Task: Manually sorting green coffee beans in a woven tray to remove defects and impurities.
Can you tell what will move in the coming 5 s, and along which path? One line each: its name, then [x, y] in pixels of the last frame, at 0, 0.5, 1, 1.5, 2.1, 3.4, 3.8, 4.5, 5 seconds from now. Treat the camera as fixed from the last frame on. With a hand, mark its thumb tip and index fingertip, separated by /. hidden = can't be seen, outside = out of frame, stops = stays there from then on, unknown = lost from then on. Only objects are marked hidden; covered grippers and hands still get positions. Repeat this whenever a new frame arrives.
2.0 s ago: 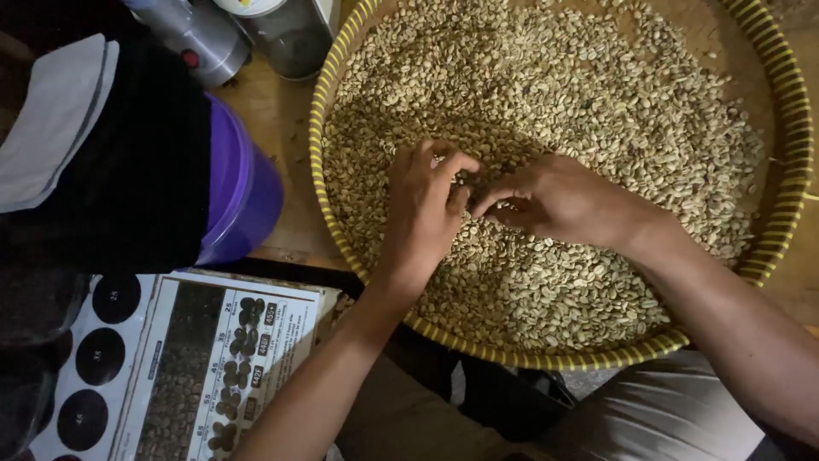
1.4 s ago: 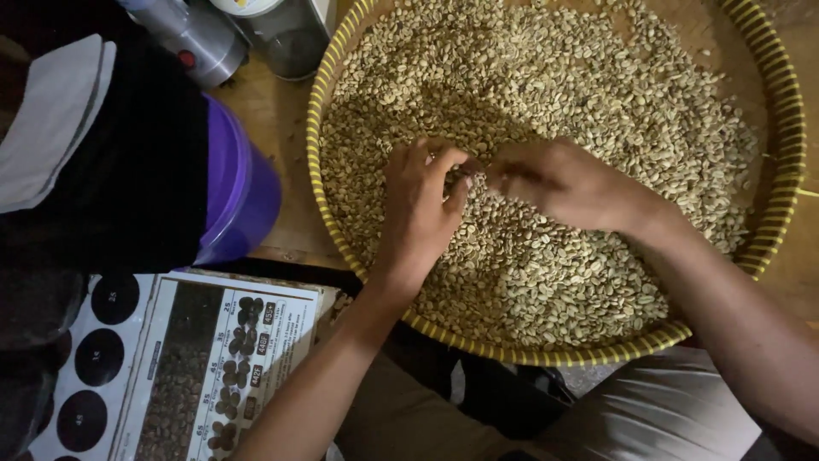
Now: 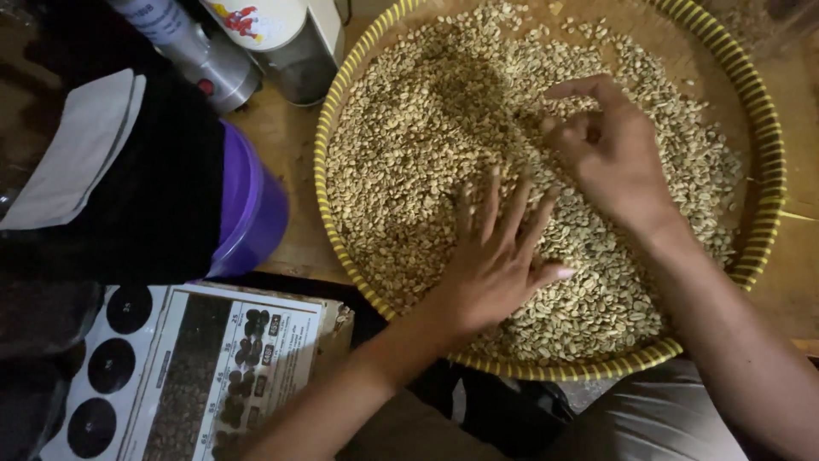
left hand: [564, 270]/[553, 192] [492, 151]/[474, 86] [454, 145]/[487, 108] [425, 164]/[419, 167] [408, 190]/[424, 175] [431, 201]/[437, 193] [450, 223]/[446, 196] [430, 195]/[432, 183] [430, 208]/[434, 196]
right hand: [554, 132]/[551, 96] [550, 139]/[542, 109] [541, 148]/[530, 130] [498, 178]/[488, 179] [464, 205]/[447, 198] [475, 218]/[453, 206] [484, 185]/[472, 170] [478, 233]/[455, 227] [481, 212]/[461, 211]

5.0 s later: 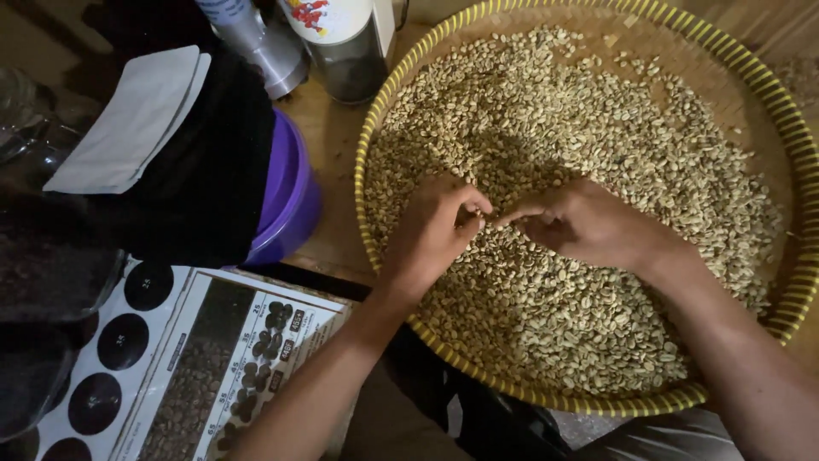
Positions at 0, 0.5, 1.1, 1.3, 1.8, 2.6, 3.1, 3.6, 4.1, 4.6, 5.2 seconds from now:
left hand: [475, 223]/[483, 213] [480, 234]/[486, 229] [486, 229]/[489, 228] [490, 224]/[489, 221] [496, 219]/[497, 212] [474, 205]/[487, 199] [518, 306]/[505, 205] [481, 199]/[488, 182] [492, 238]/[496, 224] [496, 254]/[492, 247] [483, 241]/[478, 242]
right hand: [527, 234]/[508, 230] [540, 217]/[517, 198] [537, 217]/[515, 197] [534, 213]/[510, 189] [524, 224]/[510, 208] [555, 190]/[539, 214] [536, 232]/[530, 219] [539, 203]/[528, 179] [538, 225]/[522, 199] [539, 229]/[530, 223] [534, 227]/[530, 215]

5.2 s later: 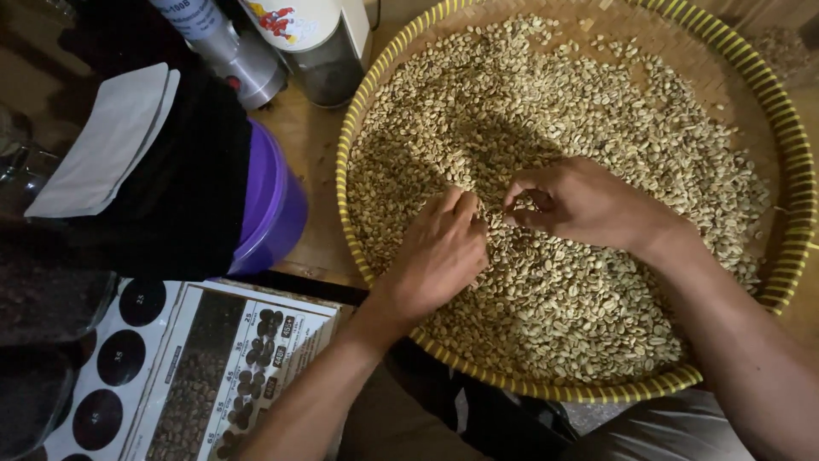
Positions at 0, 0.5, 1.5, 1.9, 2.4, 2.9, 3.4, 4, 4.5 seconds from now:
left hand: [468, 238]/[463, 240] [456, 236]/[459, 232] [476, 241]/[471, 235] [474, 232]/[471, 226] [510, 299]/[491, 221] [493, 222]/[484, 197] [444, 209]/[470, 193] [464, 219]/[470, 207] [478, 236]/[476, 235]
right hand: [515, 222]/[511, 209] [510, 214]/[516, 209] [514, 215]/[516, 210] [525, 221]/[512, 218] [522, 217]/[509, 173] [510, 208]/[502, 201] [540, 201]/[522, 197] [517, 214]/[512, 212] [527, 217]/[513, 195]

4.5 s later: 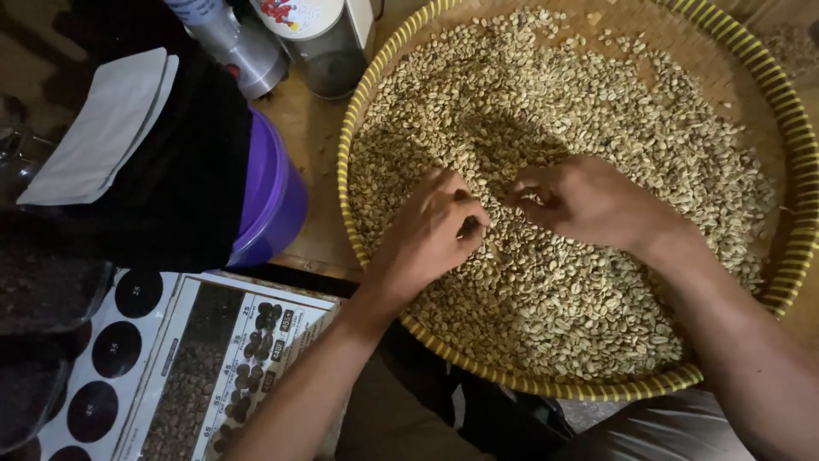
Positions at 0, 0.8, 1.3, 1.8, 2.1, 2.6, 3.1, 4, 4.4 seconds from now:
left hand: [479, 228]/[477, 228] [481, 223]/[479, 222] [481, 227]/[476, 226] [487, 226]/[485, 224] [487, 227]/[487, 228] [491, 224]/[495, 224] [491, 221]/[496, 218] [486, 191]/[497, 186] [527, 269]/[529, 221]
right hand: [529, 210]/[515, 187] [527, 201]/[512, 189] [533, 199]/[514, 175] [535, 199]/[516, 185] [538, 200]/[519, 185] [534, 198]/[514, 181] [528, 200]/[511, 176] [530, 187]/[531, 199] [563, 144]/[580, 179]

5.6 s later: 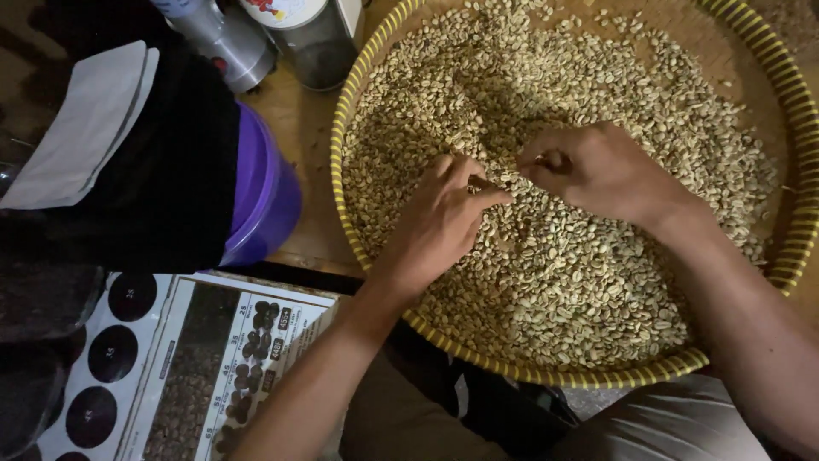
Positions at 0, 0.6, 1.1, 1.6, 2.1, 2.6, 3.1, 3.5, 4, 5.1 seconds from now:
left hand: [472, 205]/[503, 195] [495, 201]/[492, 203] [494, 187]/[493, 168] [496, 213]/[516, 198] [479, 214]/[509, 213] [477, 209]/[509, 208] [475, 207]/[498, 206] [477, 204]/[489, 212] [491, 222]/[523, 217] [482, 206]/[492, 200]
right hand: [536, 174]/[528, 176] [525, 190]/[525, 188] [517, 191]/[511, 196] [556, 134]/[566, 176] [545, 162]/[519, 167] [544, 210]/[528, 204] [541, 212]/[530, 213] [530, 214]/[518, 192] [561, 137]/[567, 170] [532, 225]/[533, 222]

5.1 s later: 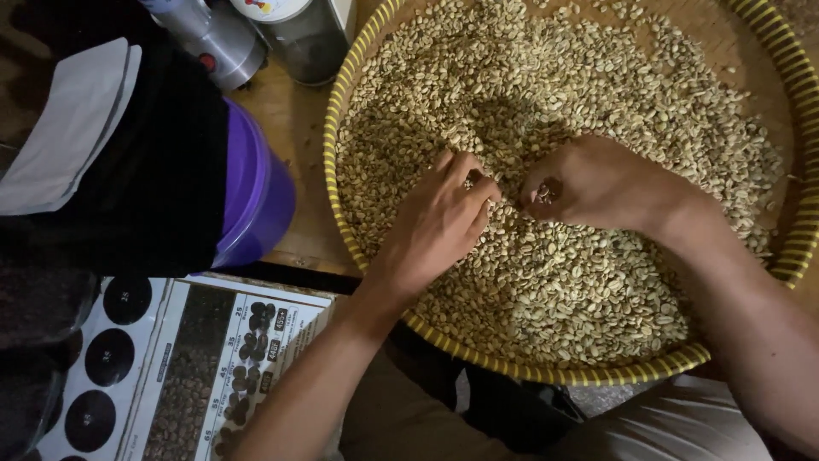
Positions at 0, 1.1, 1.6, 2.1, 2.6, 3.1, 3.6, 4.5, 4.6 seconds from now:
left hand: [477, 200]/[486, 194] [496, 204]/[493, 198] [470, 196]/[486, 185] [476, 199]/[483, 192] [474, 199]/[484, 189] [475, 199]/[484, 194] [473, 201]/[483, 193] [490, 208]/[497, 203] [499, 228]/[504, 220]
right hand: [527, 219]/[528, 216] [544, 147]/[559, 169] [531, 224]/[521, 216] [518, 249]/[506, 211] [522, 249]/[506, 216] [527, 227]/[511, 199] [515, 241]/[496, 210] [536, 195]/[519, 191] [537, 197]/[522, 188]

